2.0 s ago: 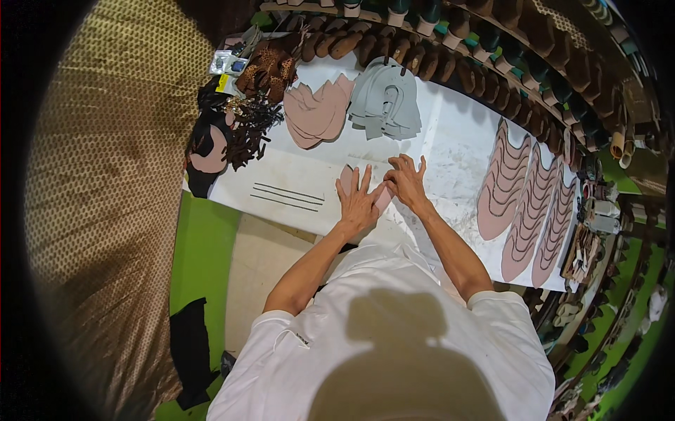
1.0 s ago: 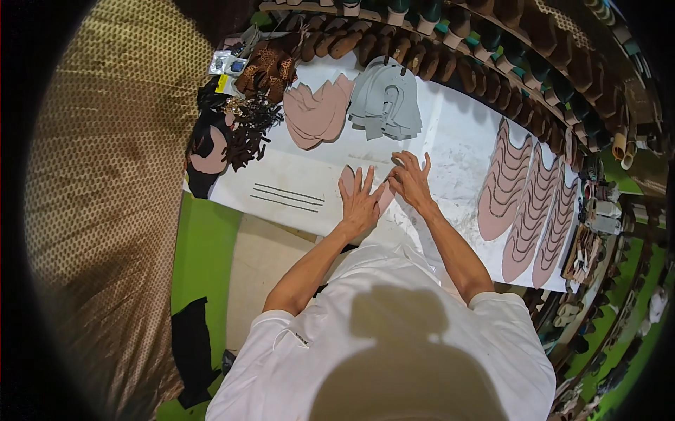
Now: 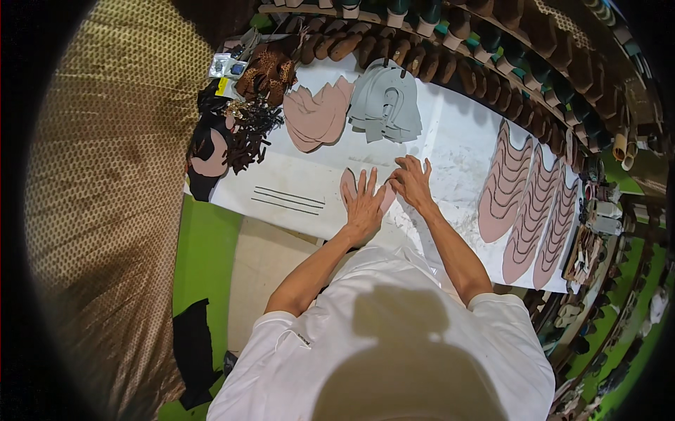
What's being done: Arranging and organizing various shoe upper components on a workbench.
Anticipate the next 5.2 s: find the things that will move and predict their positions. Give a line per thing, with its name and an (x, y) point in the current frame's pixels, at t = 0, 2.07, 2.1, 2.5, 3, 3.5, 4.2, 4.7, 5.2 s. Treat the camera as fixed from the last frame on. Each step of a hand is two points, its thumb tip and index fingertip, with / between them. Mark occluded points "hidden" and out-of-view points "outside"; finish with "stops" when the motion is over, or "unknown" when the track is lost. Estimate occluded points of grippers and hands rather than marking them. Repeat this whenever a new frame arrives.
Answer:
pink shoe upper with black trim: (367, 206) (368, 205) (368, 205) (369, 204) (368, 211) (367, 212) (365, 213) (367, 212) (378, 215)
left hand: (375, 209)/(385, 186) (379, 200)/(389, 179) (379, 200)/(389, 180) (381, 201)/(387, 176) (357, 214)/(359, 194) (358, 213)/(361, 195) (352, 192)/(351, 170) (346, 193)/(340, 186) (350, 200)/(341, 198)
right hand: (393, 181)/(394, 180) (395, 177)/(397, 176) (395, 177)/(397, 175) (396, 176)/(398, 174) (395, 187)/(390, 178) (382, 209)/(376, 199) (367, 208)/(363, 198) (385, 201)/(394, 194) (402, 198)/(405, 197)

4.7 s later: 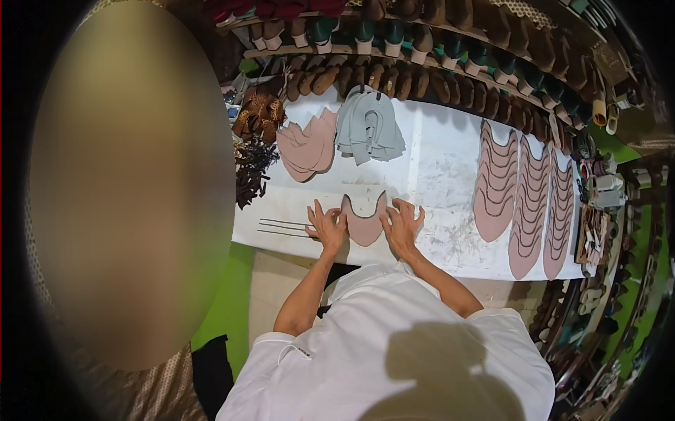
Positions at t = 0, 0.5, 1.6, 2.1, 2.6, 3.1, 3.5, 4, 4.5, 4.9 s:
pink shoe upper with black trim: (365, 229) (373, 229) (480, 261) (484, 240) stops
left hand: (345, 216)/(339, 211) (348, 221)/(340, 220) (454, 237)/(450, 234) (459, 214)/(451, 213) (460, 214)/(451, 213) (470, 235)/(469, 217) (457, 235)/(455, 215) (360, 249)/(350, 232) (321, 245)/(315, 230) (315, 219)/(312, 203)
right hand: (382, 218)/(389, 210) (397, 212)/(399, 211) (498, 243)/(499, 241) (501, 225)/(501, 225) (499, 224)/(500, 223) (487, 235)/(492, 226) (485, 231)/(489, 224) (391, 241)/(392, 237) (344, 215)/(346, 212) (326, 166)/(323, 163)

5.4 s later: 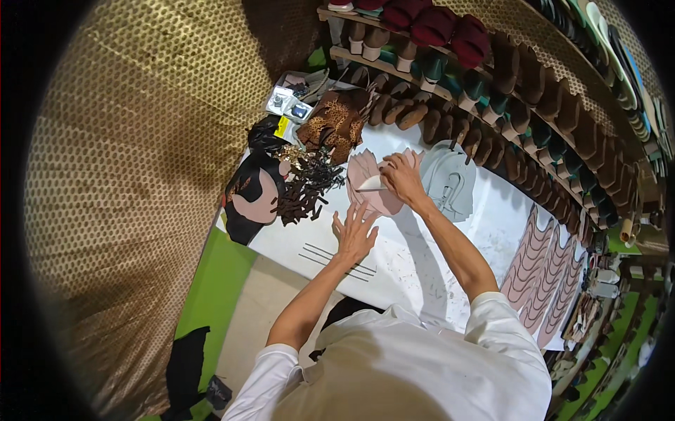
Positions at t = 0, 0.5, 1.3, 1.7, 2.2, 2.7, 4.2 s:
pink U-shaped shoe upper: (378, 183) (381, 127) (414, 273) stops
thin black trim strip: (340, 258) (340, 258) (340, 258) (340, 258) (340, 259) (406, 282) (422, 280)
left hand: (375, 230)/(376, 214) (376, 220)/(377, 204) (347, 253)/(354, 243) (353, 258)/(360, 249) (367, 266)/(375, 255) (383, 267)/(385, 264) (383, 251)/(394, 242)
right hand: (385, 178)/(385, 176) (398, 121)/(396, 116) (417, 292)/(419, 288) (385, 276)/(388, 272) (375, 266)/(380, 261) (425, 297)/(430, 295) (404, 265)/(406, 263)

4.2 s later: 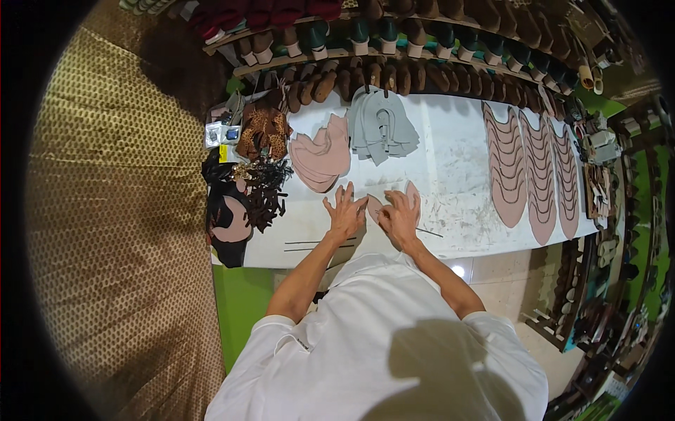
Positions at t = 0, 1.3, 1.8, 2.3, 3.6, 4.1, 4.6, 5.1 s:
right hand: (382, 216)/(384, 214) (376, 202)/(377, 197) (375, 200)/(377, 198) (375, 200)/(377, 198) (386, 204)/(388, 205) stops

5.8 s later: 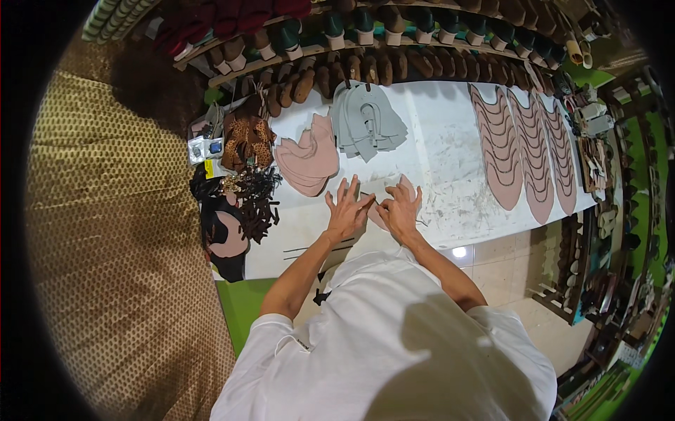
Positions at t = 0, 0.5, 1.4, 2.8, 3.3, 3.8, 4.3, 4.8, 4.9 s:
left hand: (365, 209)/(374, 197) (364, 212)/(374, 201) (367, 213)/(377, 202) (374, 217)/(378, 205) (374, 217)/(380, 204) (374, 217)/(383, 206) (376, 221)/(385, 208) (382, 225)/(386, 209) (383, 225)/(386, 210)
right hand: (379, 209)/(382, 208) (382, 208)/(385, 208) (381, 210)/(383, 208) (390, 217)/(391, 213) (390, 216)/(391, 214) (391, 213)/(392, 212) (392, 212)/(392, 210) (401, 218)/(405, 209) (407, 223)/(413, 214)

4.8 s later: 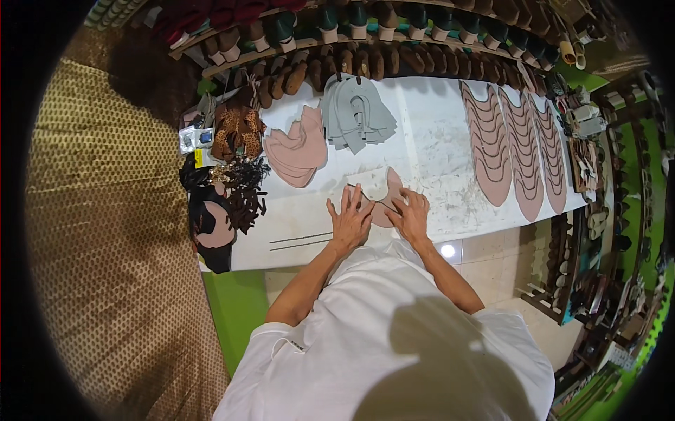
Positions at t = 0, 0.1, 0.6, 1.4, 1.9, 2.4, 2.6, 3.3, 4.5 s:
right hand: (389, 211)/(393, 202) (395, 217)/(400, 209) (395, 212)/(400, 204) (390, 204)/(392, 201) (394, 204)/(393, 203) (392, 198)/(393, 197) (392, 197)/(392, 196) (390, 198)/(390, 195) (394, 192)/(393, 191)

